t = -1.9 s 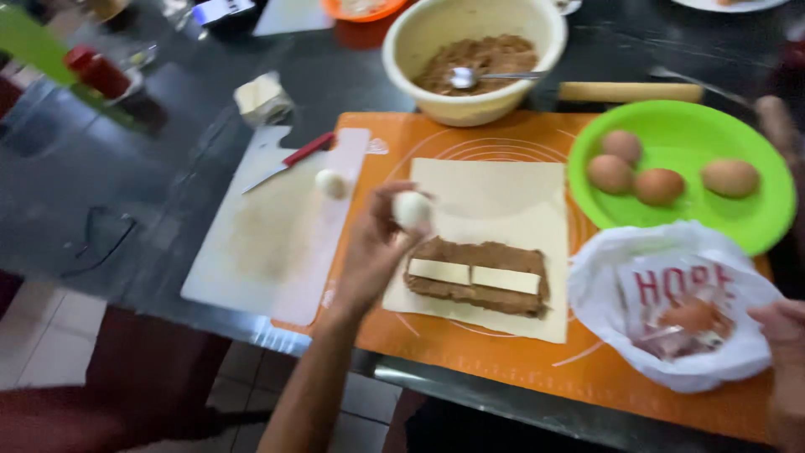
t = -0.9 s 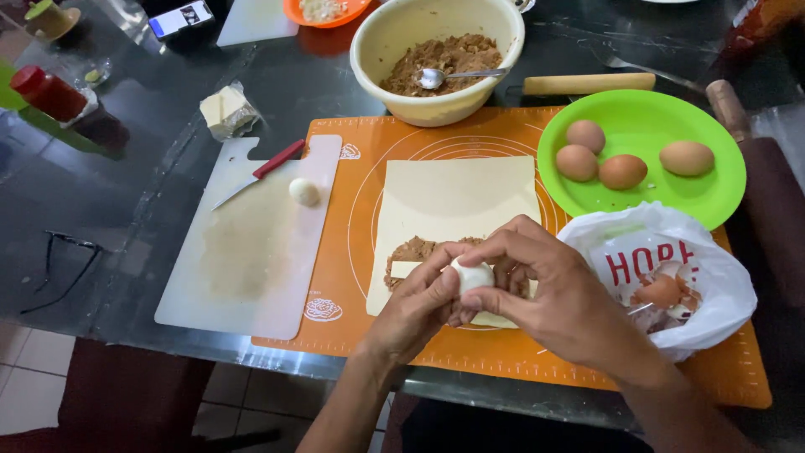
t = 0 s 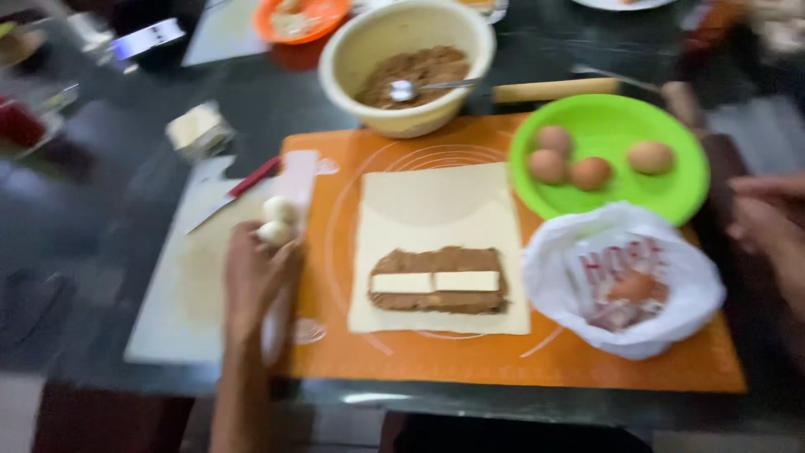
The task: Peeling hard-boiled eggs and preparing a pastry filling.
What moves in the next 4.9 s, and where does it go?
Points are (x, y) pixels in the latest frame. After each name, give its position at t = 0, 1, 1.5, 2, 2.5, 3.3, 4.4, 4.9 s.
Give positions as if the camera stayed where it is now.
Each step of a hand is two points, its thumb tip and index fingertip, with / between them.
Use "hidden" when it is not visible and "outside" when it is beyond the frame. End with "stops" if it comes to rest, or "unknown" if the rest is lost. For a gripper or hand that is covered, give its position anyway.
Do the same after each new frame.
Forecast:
peeled white boiled egg: (274, 233) (293, 235) stops
brown hard-boiled egg: (590, 174) (629, 138) (688, 200) (701, 241) (689, 244) (682, 248) (688, 244) (680, 251)
left hand: (295, 246)/(272, 235) (572, 257)/(568, 217) (626, 245)/(621, 195) (636, 257)/(642, 219) (632, 277)/(633, 224) (619, 268)/(621, 231) (636, 284)/(634, 226) (640, 295)/(634, 236)
right hand: (758, 210)/(755, 200) (609, 182)/(610, 144) (621, 272)/(657, 205) (633, 287)/(668, 233) (644, 278)/(661, 223) (646, 273)/(653, 229) (653, 273)/(666, 239) (651, 278)/(657, 253)

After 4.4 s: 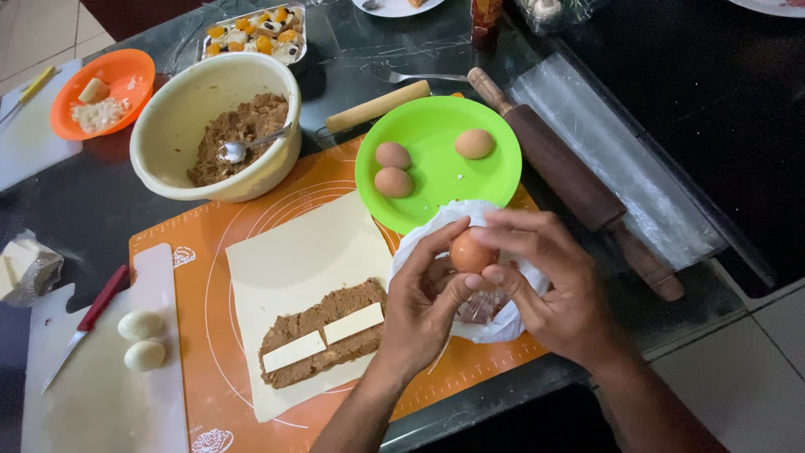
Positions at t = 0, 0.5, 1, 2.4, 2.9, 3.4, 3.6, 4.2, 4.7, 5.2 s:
brown hard-boiled egg: (473, 252) (472, 258) (455, 252) (475, 267) (464, 257) (470, 262) (470, 264) (463, 257) (465, 263) (460, 264)
left hand: (482, 279)/(467, 223) (489, 287)/(470, 233) (464, 267)/(452, 235) (486, 294)/(471, 243) (459, 272)/(456, 234) (485, 284)/(474, 230) (484, 283)/(475, 231) (474, 278)/(463, 238) (475, 275)/(465, 234) (455, 265)/(467, 238)
right hand: (488, 266)/(484, 233) (491, 269)/(482, 249) (498, 262)/(499, 254) (501, 251)/(496, 237) (506, 254)/(499, 230) (487, 267)/(484, 242) (495, 265)/(485, 241) (500, 256)/(489, 231) (492, 263)/(488, 243) (503, 254)/(494, 237)

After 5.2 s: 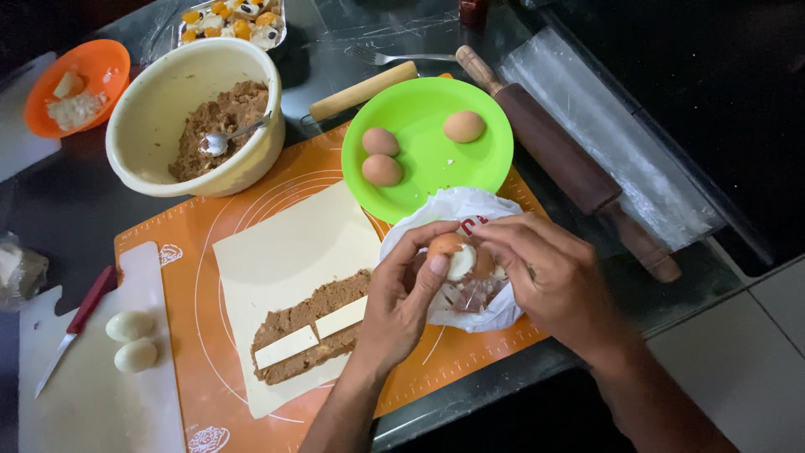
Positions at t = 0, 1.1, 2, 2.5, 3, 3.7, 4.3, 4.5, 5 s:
left hand: (445, 258)/(458, 229) (476, 283)/(471, 230) (471, 282)/(456, 232) (473, 280)/(457, 233) (464, 276)/(443, 229) (474, 286)/(444, 243) (462, 275)/(449, 232) (465, 278)/(458, 235) (468, 282)/(455, 242)
right hand: (495, 245)/(484, 228) (479, 260)/(479, 243) (480, 261)/(469, 233) (481, 253)/(479, 235) (472, 262)/(474, 235) (483, 248)/(489, 237) (480, 264)/(479, 235) (479, 270)/(480, 240) (479, 258)/(484, 243)

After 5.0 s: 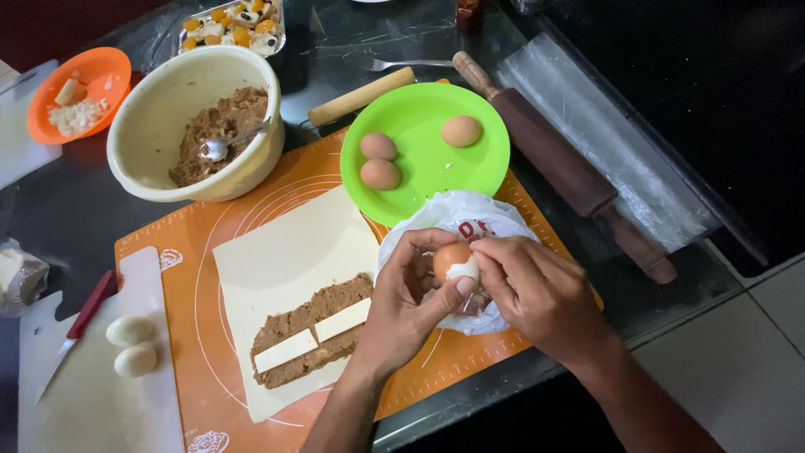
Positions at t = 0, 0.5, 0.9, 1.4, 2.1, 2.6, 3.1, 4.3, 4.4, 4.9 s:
brown hard-boiled egg: (457, 266) (447, 255) (451, 259) (450, 258) (450, 256) (459, 262) (446, 255) stops
left hand: (467, 282)/(455, 242) (451, 273)/(448, 227) (473, 281)/(456, 228) (471, 278)/(455, 233) (460, 273)/(452, 233) (468, 279)/(463, 240) (449, 276)/(446, 231) (457, 284)/(459, 232) (454, 278)/(454, 226) (467, 279)/(450, 233)
right hand: (478, 258)/(483, 244) (481, 258)/(476, 233) (474, 262)/(472, 233) (475, 257)/(476, 237) (477, 258)/(468, 227) (480, 254)/(476, 233) (493, 249)/(479, 225) (492, 244)/(496, 231) (490, 248)/(494, 236) (469, 263)/(467, 228)

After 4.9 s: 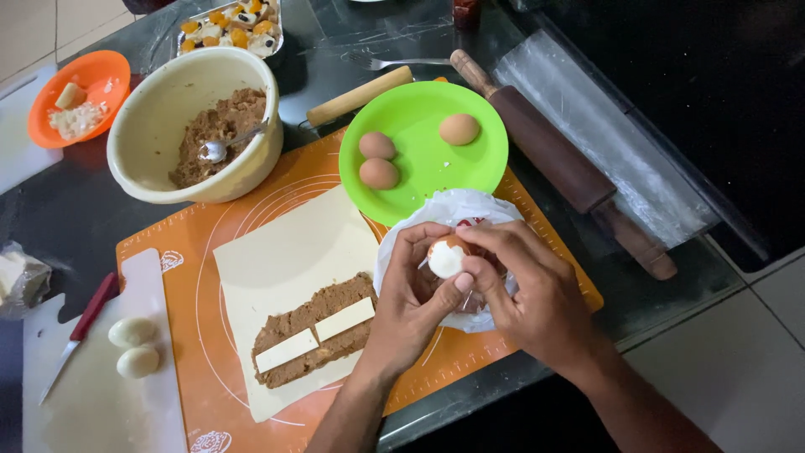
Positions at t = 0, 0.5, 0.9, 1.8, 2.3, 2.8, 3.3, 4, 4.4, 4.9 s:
left hand: (466, 277)/(450, 231) (470, 276)/(451, 237) (470, 281)/(461, 238) (474, 278)/(459, 238) (475, 282)/(453, 238) (463, 276)/(450, 235) (463, 272)/(452, 228) (467, 271)/(450, 238) (468, 274)/(455, 239) (452, 265)/(447, 224)
right hand: (469, 262)/(466, 226) (477, 257)/(471, 229) (493, 244)/(489, 227) (480, 260)/(467, 232) (476, 259)/(470, 235) (487, 249)/(486, 231) (472, 261)/(467, 227) (473, 261)/(470, 231) (480, 252)/(478, 235) (477, 252)/(471, 219)

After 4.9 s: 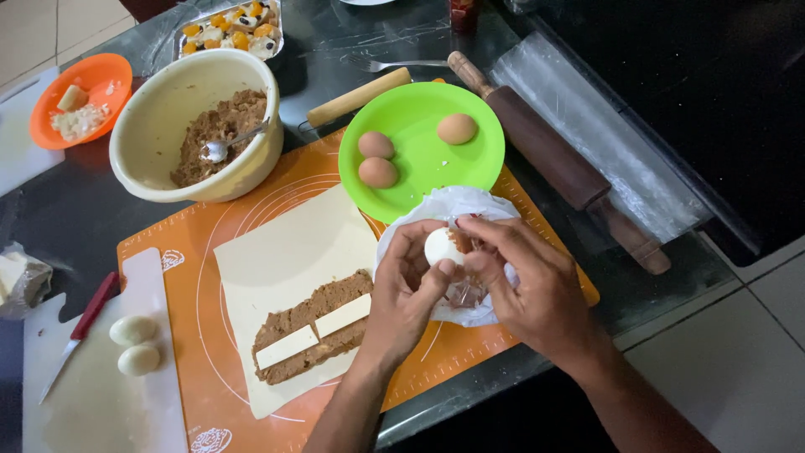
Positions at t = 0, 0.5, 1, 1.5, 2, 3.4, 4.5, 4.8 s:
brown hard-boiled egg: (447, 248) (449, 258) (452, 261) (457, 263) (437, 254) (448, 249) stops
left hand: (449, 265)/(444, 225) (467, 274)/(453, 237) (470, 277)/(454, 240) (474, 282)/(457, 246) (455, 279)/(438, 237) (460, 276)/(442, 223) (452, 262)/(437, 233) (459, 268)/(437, 234)
right hand: (474, 252)/(467, 218) (470, 255)/(462, 229) (468, 261)/(463, 232) (476, 250)/(473, 234) (501, 240)/(493, 224) (467, 260)/(460, 222) stops

